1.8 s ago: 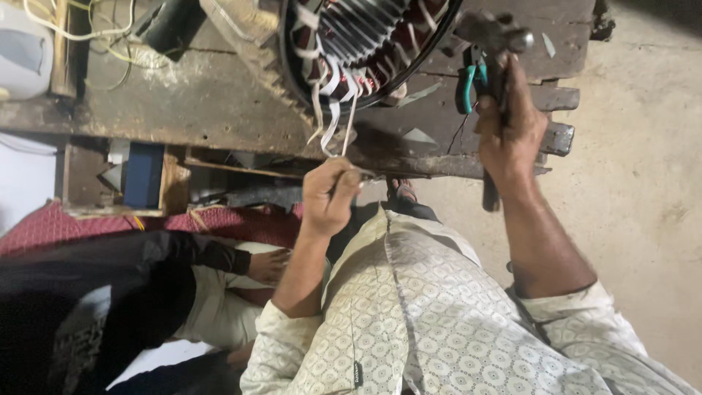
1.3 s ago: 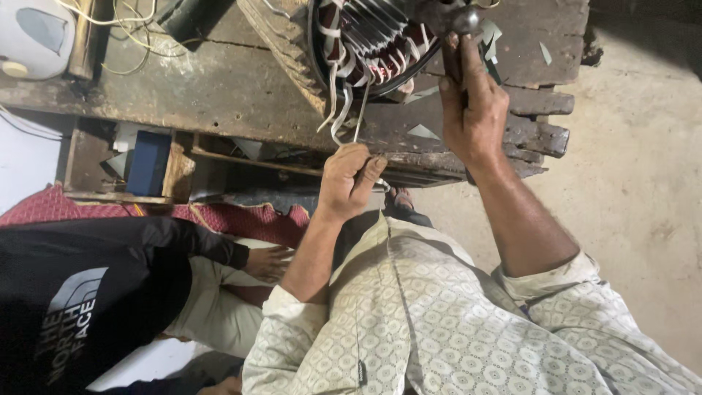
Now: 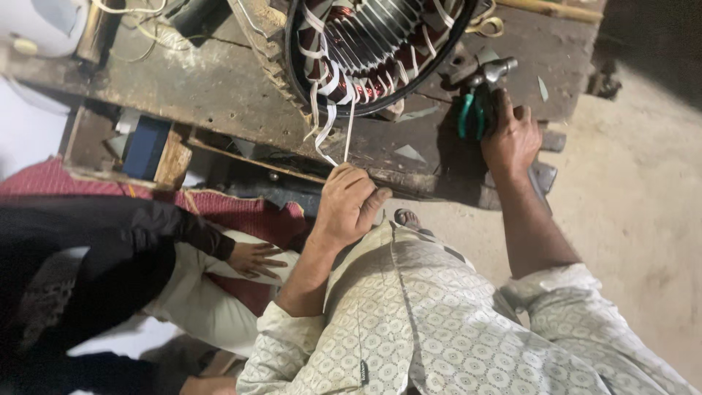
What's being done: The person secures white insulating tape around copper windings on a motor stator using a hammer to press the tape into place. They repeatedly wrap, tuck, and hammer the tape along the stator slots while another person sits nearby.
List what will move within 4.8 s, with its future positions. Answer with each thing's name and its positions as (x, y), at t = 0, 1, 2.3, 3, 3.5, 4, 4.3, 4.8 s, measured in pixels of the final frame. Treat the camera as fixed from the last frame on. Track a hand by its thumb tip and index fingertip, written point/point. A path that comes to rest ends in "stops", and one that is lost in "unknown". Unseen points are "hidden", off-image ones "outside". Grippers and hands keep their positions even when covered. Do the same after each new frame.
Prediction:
long white insulating tape: (348, 143) (374, 130) (379, 125) (375, 124) (366, 126) (376, 142) (354, 128) (352, 152)
left hand: (392, 194)/(369, 198) (364, 129)/(350, 125) (339, 94)/(348, 62) (301, 117)/(304, 100) (361, 155)/(349, 153) (354, 108)/(375, 73) (329, 145)/(322, 131) (347, 220)/(343, 210)
right hand: (494, 116)/(501, 85) (382, 161)/(388, 158) (387, 158)/(395, 156) (390, 154)/(400, 155) (390, 156)/(403, 155) (379, 161)/(391, 163) (377, 160)/(385, 163) (380, 159)/(380, 159)

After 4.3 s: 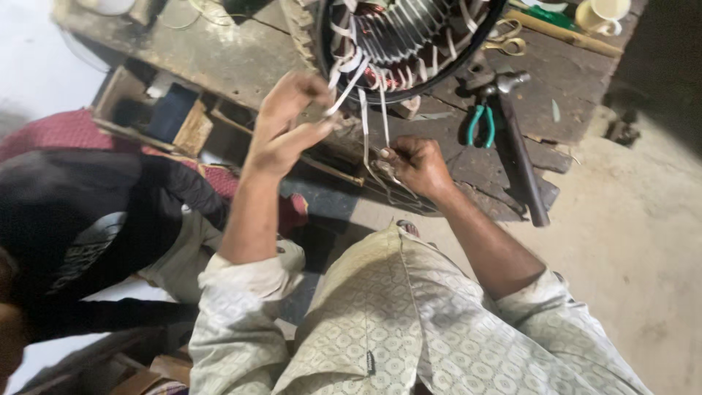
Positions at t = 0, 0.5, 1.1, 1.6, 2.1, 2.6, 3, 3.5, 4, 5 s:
long white insulating tape: (367, 115) (362, 138) (305, 194) (307, 154) (374, 154) (346, 111) (372, 99) (324, 116) (335, 157) (263, 132)
left hand: (341, 121)/(337, 107) (345, 192)/(344, 184) (175, 348)/(212, 314) (220, 221)/(219, 219) (380, 98)/(360, 97) (278, 150)/(276, 166) (367, 115)/(351, 104) (276, 175)/(275, 174) (268, 221)/(262, 215) (168, 192)/(175, 193)
right hand: (385, 153)/(392, 158) (388, 153)/(388, 154) (372, 152)/(373, 151) (372, 148)/(371, 147) (382, 154)/(385, 154) (390, 143)/(391, 140) (403, 129)/(406, 124) (409, 136)/(409, 130) (398, 141)/(400, 135) (369, 146)/(369, 133)

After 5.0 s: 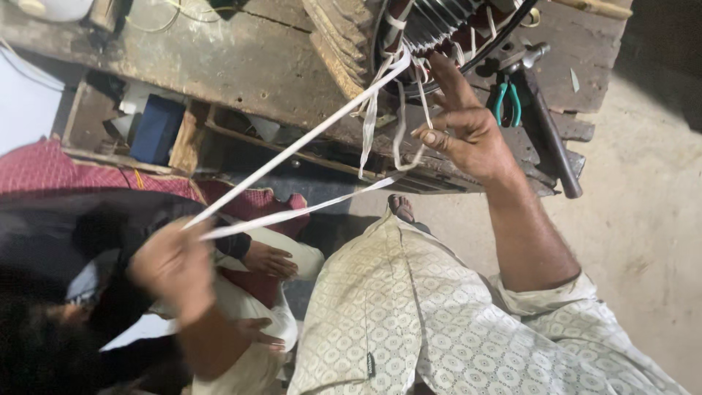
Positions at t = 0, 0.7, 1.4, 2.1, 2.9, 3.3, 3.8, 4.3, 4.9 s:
long white insulating tape: (302, 143) (388, 114) (386, 100) (383, 140) (365, 151) (368, 184) (376, 139) (409, 107) (411, 100)
left hand: (199, 225)/(204, 225) (370, 130)/(372, 102) (372, 112)/(378, 130) (362, 220)/(364, 234) (316, 272)/(312, 281) (330, 304)/(319, 300) (375, 130)/(384, 145) (402, 120)/(403, 139) (427, 148)/(402, 160)
right hand: (423, 143)/(422, 129) (419, 147)/(413, 132) (406, 150)/(403, 139) (375, 114)/(379, 92) (403, 90)/(401, 93) (389, 102)/(401, 84) (370, 230)/(357, 218) (410, 106)/(422, 81) (381, 86)/(401, 63)

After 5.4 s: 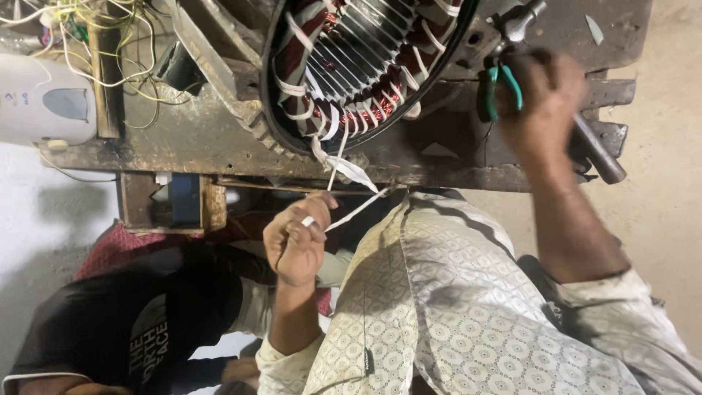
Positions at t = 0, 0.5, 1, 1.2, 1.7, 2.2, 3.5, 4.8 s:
ball-peen hammer with dark handle: (562, 97) (546, 102) (455, 108) (409, 136) (424, 130) (437, 110) (434, 118) (495, 122)
left hand: (290, 230)/(313, 239) (266, 152)/(282, 171) (263, 148)/(279, 175) (265, 149)/(278, 176) (264, 148)/(277, 173) (266, 148)/(278, 174) (262, 147)/(276, 175) (353, 208)/(353, 214)
right hand: (498, 95)/(510, 69) (531, 108)/(545, 109) (440, 105)/(434, 110) (409, 121)/(413, 121) (404, 135)/(413, 129) (408, 117)/(409, 114) (412, 134)/(418, 120) (480, 103)/(498, 91)

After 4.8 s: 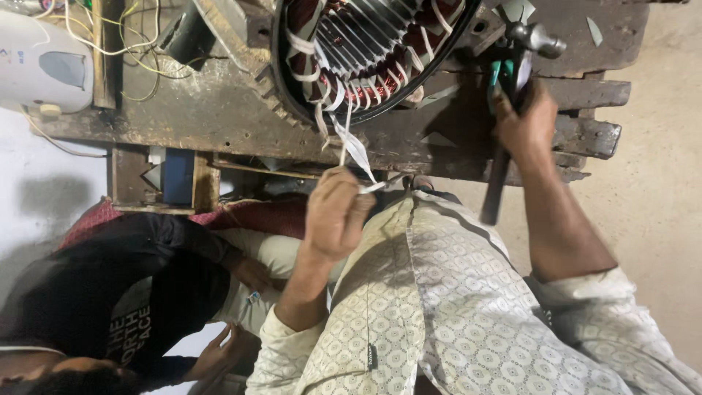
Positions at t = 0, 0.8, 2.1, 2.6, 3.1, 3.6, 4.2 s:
ball-peen hammer with dark handle: (510, 115) (519, 65) stops
long white insulating tape: (348, 151) (346, 154) (343, 113) (342, 85) (349, 90) (380, 99) (387, 97)
left hand: (361, 192)/(359, 199) (401, 209)/(378, 210) (363, 111)/(329, 129) (364, 104)/(355, 105) (370, 109)/(364, 106) stops
right hand: (494, 96)/(513, 85) (358, 101)/(356, 72) (357, 66)/(340, 53) (372, 70)/(366, 67) (367, 81)/(363, 69) (401, 135)/(405, 104) (387, 38)/(382, 21)

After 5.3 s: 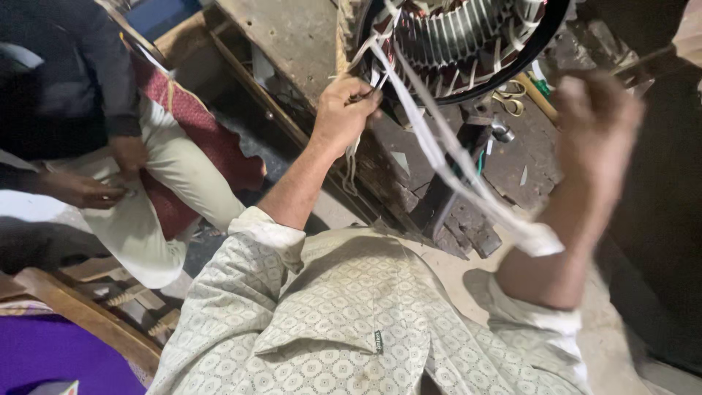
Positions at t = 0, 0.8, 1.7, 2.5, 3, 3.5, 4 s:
long white insulating tape: (450, 159) (505, 101) (419, 169) (405, 176) (435, 163) (471, 179) (502, 180)
left hand: (377, 96)/(373, 103) (375, 100)/(370, 97) (374, 97)/(367, 96) (370, 76)/(367, 74) (375, 79)/(366, 81) (390, 66)/(358, 83) (390, 65)/(374, 69)
right hand: (563, 100)/(569, 86) (556, 112)/(544, 102) (438, 76)/(440, 73) (414, 78)/(422, 66) (585, 67)/(561, 88) outside/(669, 154) (700, 297)/(687, 281)

